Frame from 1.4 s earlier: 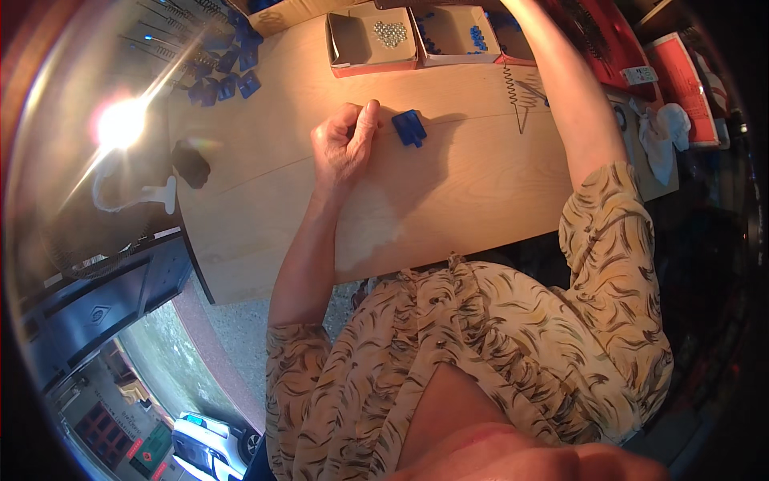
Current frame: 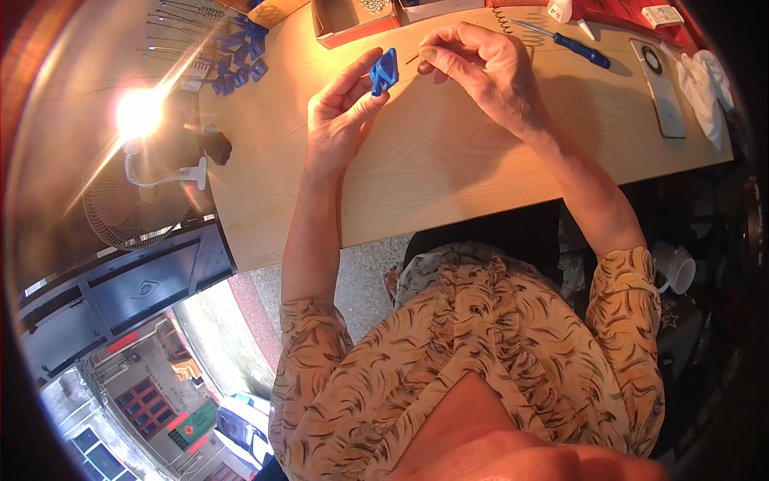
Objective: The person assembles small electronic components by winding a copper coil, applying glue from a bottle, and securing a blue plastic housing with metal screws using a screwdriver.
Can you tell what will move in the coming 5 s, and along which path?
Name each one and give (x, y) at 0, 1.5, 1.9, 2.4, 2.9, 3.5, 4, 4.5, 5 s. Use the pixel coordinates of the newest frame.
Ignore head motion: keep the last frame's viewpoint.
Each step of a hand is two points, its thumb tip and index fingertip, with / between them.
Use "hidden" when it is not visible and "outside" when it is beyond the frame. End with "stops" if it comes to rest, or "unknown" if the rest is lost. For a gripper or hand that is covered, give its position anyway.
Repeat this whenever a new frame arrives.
blue plastic housing: (384, 72) (384, 64) (386, 62) (394, 62) (391, 67) (401, 66) (403, 69) (401, 68) (405, 63)
left hand: (384, 93)/(376, 54) (384, 81)/(373, 69) (400, 84)/(391, 81) (401, 84)/(394, 80) (400, 88)/(391, 81) (410, 99)/(394, 93) (414, 98)/(396, 96) (416, 98)/(400, 88) (409, 90)/(388, 87)
right hand: (431, 52)/(423, 50) (423, 67)/(422, 66) (426, 72)/(425, 67) (430, 76)/(430, 70) (428, 77)/(428, 75) (433, 65)/(431, 66) (438, 65)/(431, 61) (437, 63)/(427, 58) (443, 55)/(423, 55)

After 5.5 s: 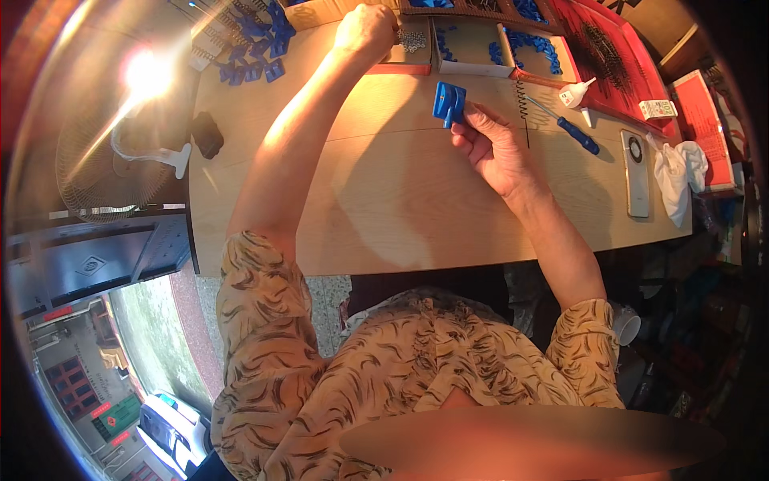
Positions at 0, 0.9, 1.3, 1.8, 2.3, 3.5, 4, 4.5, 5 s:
blue plastic housing: (449, 103) (456, 98) (465, 90) (452, 103) (457, 102) (440, 107) (449, 108) (453, 108) (455, 115)
left hand: (398, 33)/(397, 31) (390, 24)/(388, 25) (402, 82)/(406, 77) (435, 102)/(435, 99) (438, 106)/(440, 100) (424, 110)/(430, 97) (433, 111)/(435, 98) (437, 119)/(437, 102) (438, 120)/(442, 109)
right hand: (473, 108)/(459, 104) (478, 105)/(467, 99) (489, 100)/(472, 93) (474, 109)/(464, 103) (474, 111)/(468, 103) (461, 108)/(450, 107) (468, 114)/(455, 113) (470, 118)/(463, 118) (471, 122)/(465, 122)

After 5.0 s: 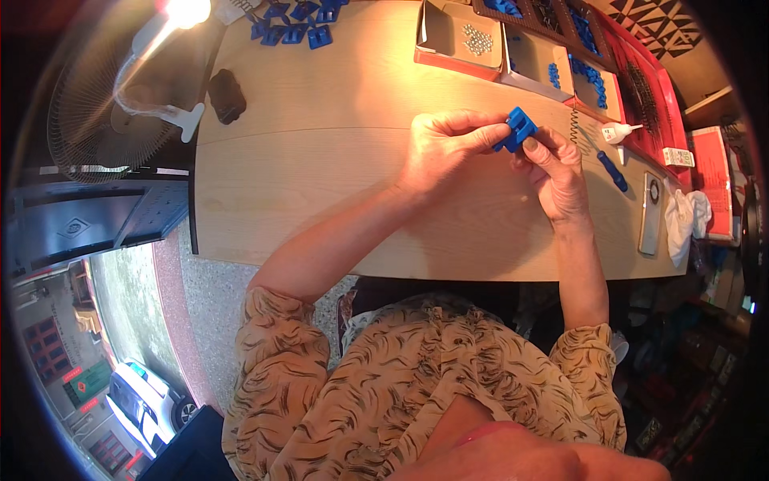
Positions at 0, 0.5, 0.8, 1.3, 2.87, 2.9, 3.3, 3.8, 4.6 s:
blue plastic housing: (517, 129) (473, 93) (476, 83) (474, 84) (464, 72) (463, 71) (457, 66) (454, 64) (450, 67)
blue-handled screwdriver: (608, 165) (607, 164) (607, 163) (613, 159) (584, 114) (585, 112) (558, 82) (532, 125) (531, 118)
coiled wire spring: (574, 127) (574, 127) (574, 127) (517, 118) (570, 141) (571, 139) hidden hidden hidden
thin metal screw: hidden hidden (482, 81) (480, 82) (471, 71) (470, 69) (462, 63) (461, 64) hidden
left hand: (502, 130)/(505, 119) (462, 92)/(466, 85) (456, 79)/(465, 73) (454, 79)/(463, 75) (445, 68)/(451, 61) (444, 68)/(449, 60) (434, 65)/(443, 58) stops
right hand: (531, 139)/(523, 137) (572, 139)/(570, 131) (613, 174)/(621, 163) (619, 174)/(623, 155) (567, 117)/(575, 125) (568, 117)/(575, 126) (562, 99)/(562, 91) (530, 130)/(531, 115) (528, 134)/(533, 118)

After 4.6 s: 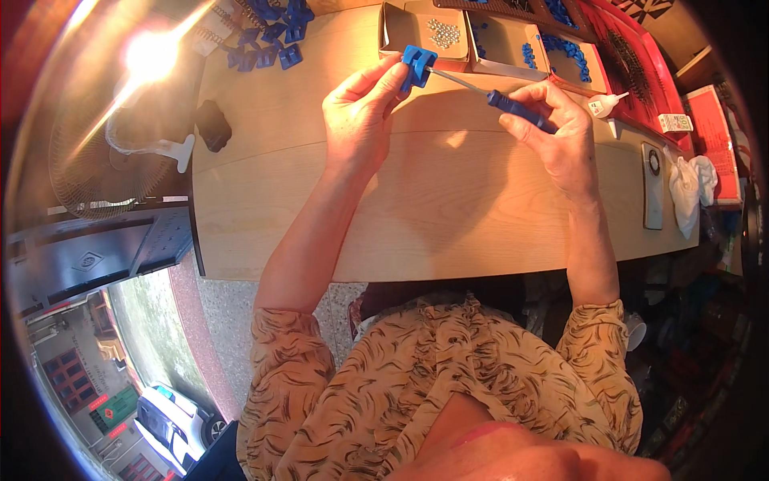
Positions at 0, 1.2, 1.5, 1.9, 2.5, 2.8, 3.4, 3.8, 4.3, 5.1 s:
blue plastic housing: (417, 66) (409, 62) (408, 61) (407, 61) (405, 61) (413, 63) (408, 62) (406, 64) (413, 63) (495, 98)
blue-handled screwdriver: (507, 105) (498, 93) (497, 95) (496, 91) (496, 92) (503, 94) (499, 91) (496, 94) (502, 103) (489, 102)
right hand: (505, 121)/(509, 104) (523, 96)/(518, 78) (525, 97)/(517, 81) (520, 100)/(516, 86) (521, 94)/(513, 81) (522, 96)/(514, 87) (529, 94)/(521, 79) (523, 97)/(516, 85) (524, 101)/(518, 114) (511, 101)/(505, 112)

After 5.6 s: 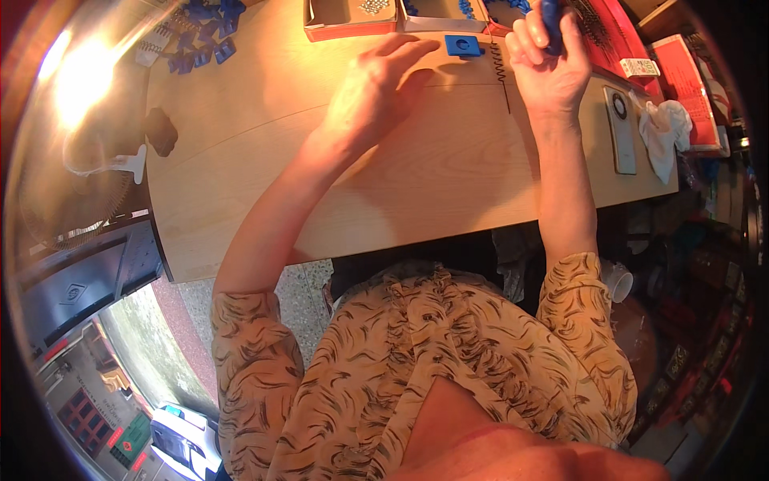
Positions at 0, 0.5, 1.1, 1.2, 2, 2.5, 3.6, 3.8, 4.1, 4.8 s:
blue plastic housing: (463, 46) (427, 52) (381, 72) (383, 71) (321, 25) (334, 27) (331, 31) (333, 35) stops
blue-handled screwdriver: (550, 18) (524, 24) (467, 24) (465, 22) (445, 48) (432, 60) (429, 65) (429, 73) (428, 78) (426, 79)
left hand: (429, 71)/(436, 43) (409, 54)/(412, 45) (390, 84)/(365, 56) (399, 89)/(370, 58) (302, 43)/(313, 16) (314, 42)/(326, 22) (306, 40)/(318, 23) (310, 42)/(319, 27) (313, 45)/(321, 29) (321, 44)/(324, 31)
right hand: (571, 12)/(542, 1) (547, 3)/(533, 1) (484, 13)/(476, 24) (484, 16)/(474, 27) (450, 55)/(454, 45) (431, 70)/(444, 59) (429, 75)/(435, 63) (420, 83)/(429, 62) (418, 88)/(432, 77) (414, 80)/(422, 71)

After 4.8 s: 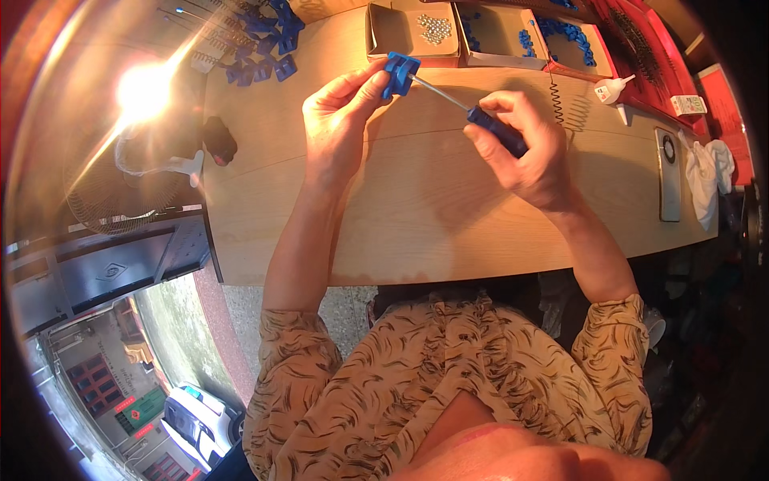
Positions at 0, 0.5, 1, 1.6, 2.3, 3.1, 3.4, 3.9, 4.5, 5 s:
blue plastic housing: (400, 73) (401, 75) (399, 78) (378, 83) (383, 83) (390, 78) (392, 76) (367, 82) (364, 82) (385, 78)
blue-handled screwdriver: (487, 123) (486, 129) (485, 122) (464, 125) (468, 125) (478, 125) (479, 129) (464, 121) (460, 121) (477, 114)
left hand: (384, 77)/(387, 62) (383, 78)/(386, 62) (384, 80)/(387, 67) (363, 83)/(367, 72) (365, 83)/(372, 68) (375, 82)/(376, 67) (374, 82)/(377, 66) (353, 84)/(358, 70) (351, 87)/(354, 68) (371, 82)/(374, 66)
right hand: (475, 124)/(483, 113) (494, 110)/(477, 131) (473, 128)/(482, 120) (452, 135)/(471, 123) (463, 135)/(471, 115) (463, 131)/(474, 114) (485, 108)/(468, 127) (447, 128)/(461, 120) (450, 132)/(459, 119) (470, 117)/(473, 108)

